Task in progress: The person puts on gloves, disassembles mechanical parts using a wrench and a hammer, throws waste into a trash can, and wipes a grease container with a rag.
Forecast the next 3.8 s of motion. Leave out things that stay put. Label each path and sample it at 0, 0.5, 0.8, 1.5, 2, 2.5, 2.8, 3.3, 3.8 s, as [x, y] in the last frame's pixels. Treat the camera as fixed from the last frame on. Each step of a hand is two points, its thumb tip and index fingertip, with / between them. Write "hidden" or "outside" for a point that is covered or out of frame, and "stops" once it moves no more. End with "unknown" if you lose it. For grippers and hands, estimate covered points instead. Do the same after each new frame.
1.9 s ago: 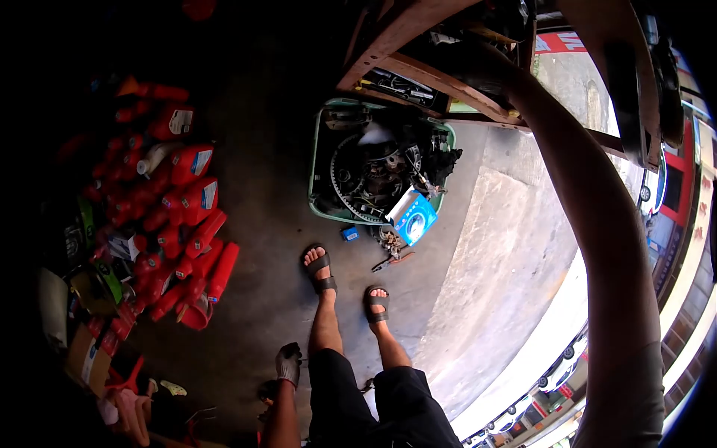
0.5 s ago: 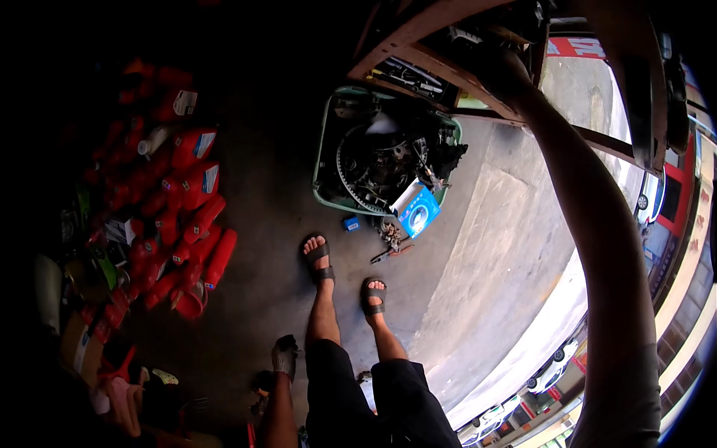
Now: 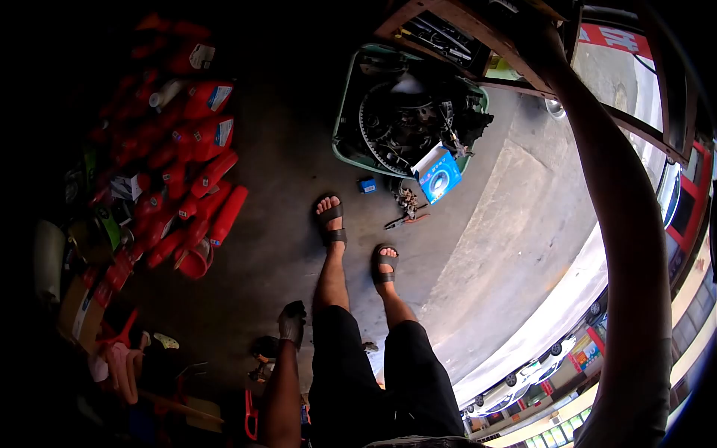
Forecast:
short chrome socket: hidden hidden hidden hidden hidden hidden hidden [571, 61] [529, 219]
left hand: [300, 307]/[301, 300] [305, 311]/[306, 305] [305, 306]/[306, 299] [294, 291]/[295, 287] [290, 289]/[292, 286] [295, 292]/[296, 288] [294, 295]/[295, 291] [281, 263]/[280, 255] [524, 59]/[522, 40]
right hand: [522, 23]/[517, 2] [528, 34]/[511, 13] [528, 36]/[522, 29] [521, 28]/[520, 19] [527, 33]/[511, 11] [511, 30]/[490, 2] [518, 14]/outside [576, 60]/[560, 63] [537, 221]/[524, 223]

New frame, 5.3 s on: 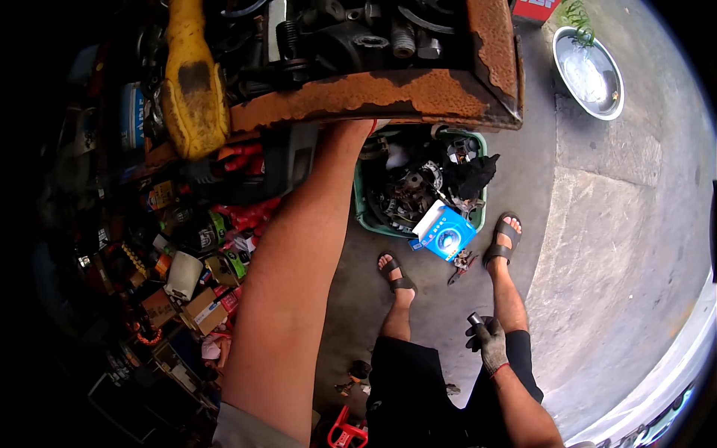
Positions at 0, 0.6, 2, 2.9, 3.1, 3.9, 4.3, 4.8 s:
short chrome socket: [476, 321] [479, 321] [479, 320] [477, 314] [478, 315] [461, 244] hidden hidden
left hand: [359, 58]/[379, 50] [342, 77]/[367, 67] [389, 89]/[382, 78] [365, 92]/[357, 81] [369, 90]/[361, 80] [361, 158]/[359, 150] [375, 307]/[376, 303] [367, 331]/[367, 327]
right hand: [479, 323]/[477, 323] [482, 324]/[480, 322] [482, 323]/[480, 320] [480, 318]/[478, 315] [481, 320]/[478, 318] [465, 250]/[466, 241] [372, 127]/[373, 116] [365, 182]/[362, 170]

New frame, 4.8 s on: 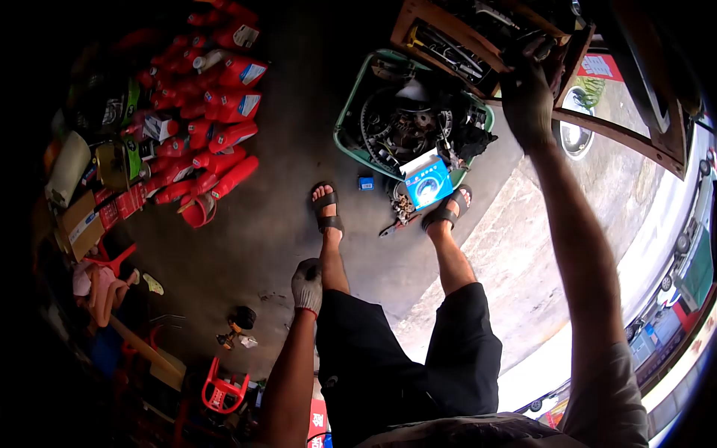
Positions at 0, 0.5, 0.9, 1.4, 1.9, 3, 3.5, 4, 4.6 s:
red-handled pliers: [395, 226] [395, 226] [395, 226] [389, 241] [400, 266] hidden hidden hidden hidden
left hand: [318, 268]/[318, 262] [315, 303]/[314, 296] [381, 284]/[382, 280] [384, 297]/[385, 292] [375, 313]/[376, 310] [384, 349]/[388, 349] [339, 388]/[340, 382] [394, 393]/[395, 390] [411, 408]/[413, 405]
right hand: [504, 73]/[505, 61] [425, 284]/[423, 283] [405, 256]/[403, 251] [389, 242]/[387, 236] [409, 304]/[397, 292] unknown

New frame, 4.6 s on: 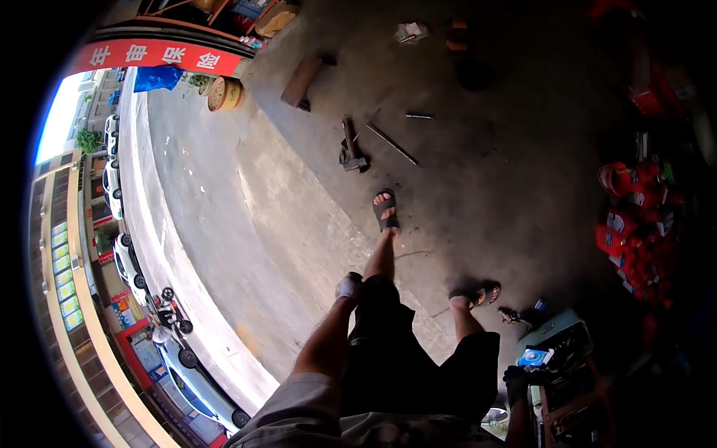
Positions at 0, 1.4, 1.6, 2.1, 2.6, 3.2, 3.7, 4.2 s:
T-handle wrench: [392, 143] [383, 132] [384, 131] [370, 129] [365, 131] [378, 127] [429, 120] [507, 145]
wooden-handled hammer: [352, 151] [352, 151] [352, 151] [352, 151] [352, 151] [364, 142] [396, 154] [465, 175]
short steel extension bar: [419, 115] hidden hidden [371, 141] [365, 147] [383, 157] [420, 135] [512, 152]
left hand: [357, 279]/[356, 278] [350, 151]/[348, 149] [356, 143]/[352, 144] [347, 167]/[343, 167] [346, 174]/[344, 171] [367, 146]/[365, 150] [393, 155]/[394, 150] [456, 186]/[464, 173]
right hand: [509, 369]/[508, 368] [419, 153]/[421, 146] [416, 158]/[420, 152] [390, 162]/[391, 163] [386, 166]/[386, 165] [396, 175]/[396, 175] [426, 163]/[424, 165] [486, 186]/[471, 187]

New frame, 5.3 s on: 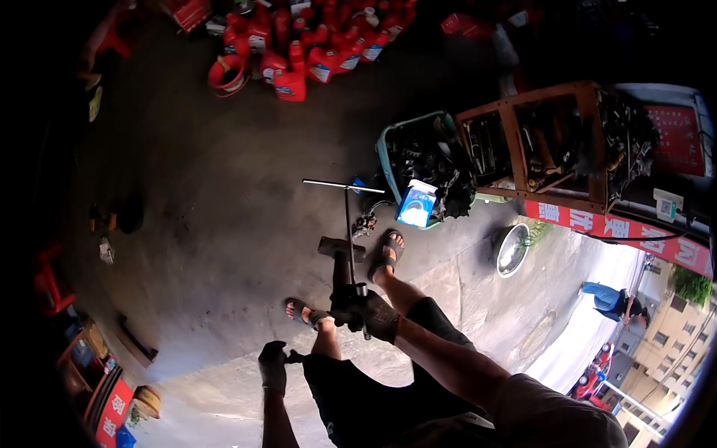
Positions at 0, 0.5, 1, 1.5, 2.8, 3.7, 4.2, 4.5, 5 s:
T-handle wrench: [348, 235] [486, 186] [505, 212] [476, 232] [459, 241] [455, 240] [457, 241] [463, 243] [438, 247]
wooden-handled hammer: [342, 269] [476, 200] [459, 198] hidden hidden hidden hidden hidden hidden
left hand: [285, 348]/[287, 343] [465, 217]/[473, 225] [481, 226]/[471, 230] [489, 181]/[480, 181] [380, 200]/[378, 195] [385, 191]/[380, 186] [419, 166]/[411, 165] [405, 189]/[401, 188] [369, 182]/[369, 173]
right hand: [342, 296]/[335, 301] [490, 227]/[482, 222] [507, 240]/[497, 245] [481, 251]/[472, 256] [464, 261]/[459, 270] [461, 259]/[458, 264] [464, 263]/[461, 267] [466, 264]/[463, 270] [448, 264]/[445, 268]

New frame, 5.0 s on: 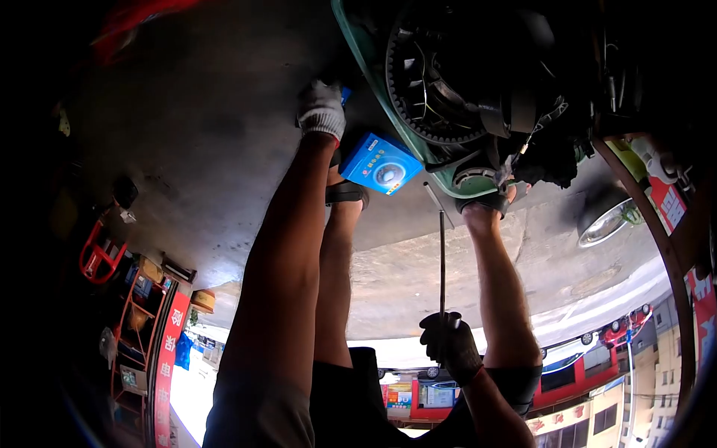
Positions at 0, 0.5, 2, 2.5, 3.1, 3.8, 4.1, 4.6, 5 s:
large blue cardboard box: [381, 165] [380, 164] hidden hidden hidden outside hidden hidden hidden
small blue box: [343, 96] [360, 161] [219, 362] [229, 378] [209, 406] [339, 337] [388, 431] outside hidden
black rag: hidden hidden hidden hidden [268, 444] [393, 360] [444, 441] outside hidden
left hand: [332, 106]/[331, 86] [359, 169]/[356, 132] [234, 407]/[218, 365] [245, 413]/[228, 380] [225, 435]/[210, 403] [360, 351]/[342, 302] outside/[379, 379] outside unknown

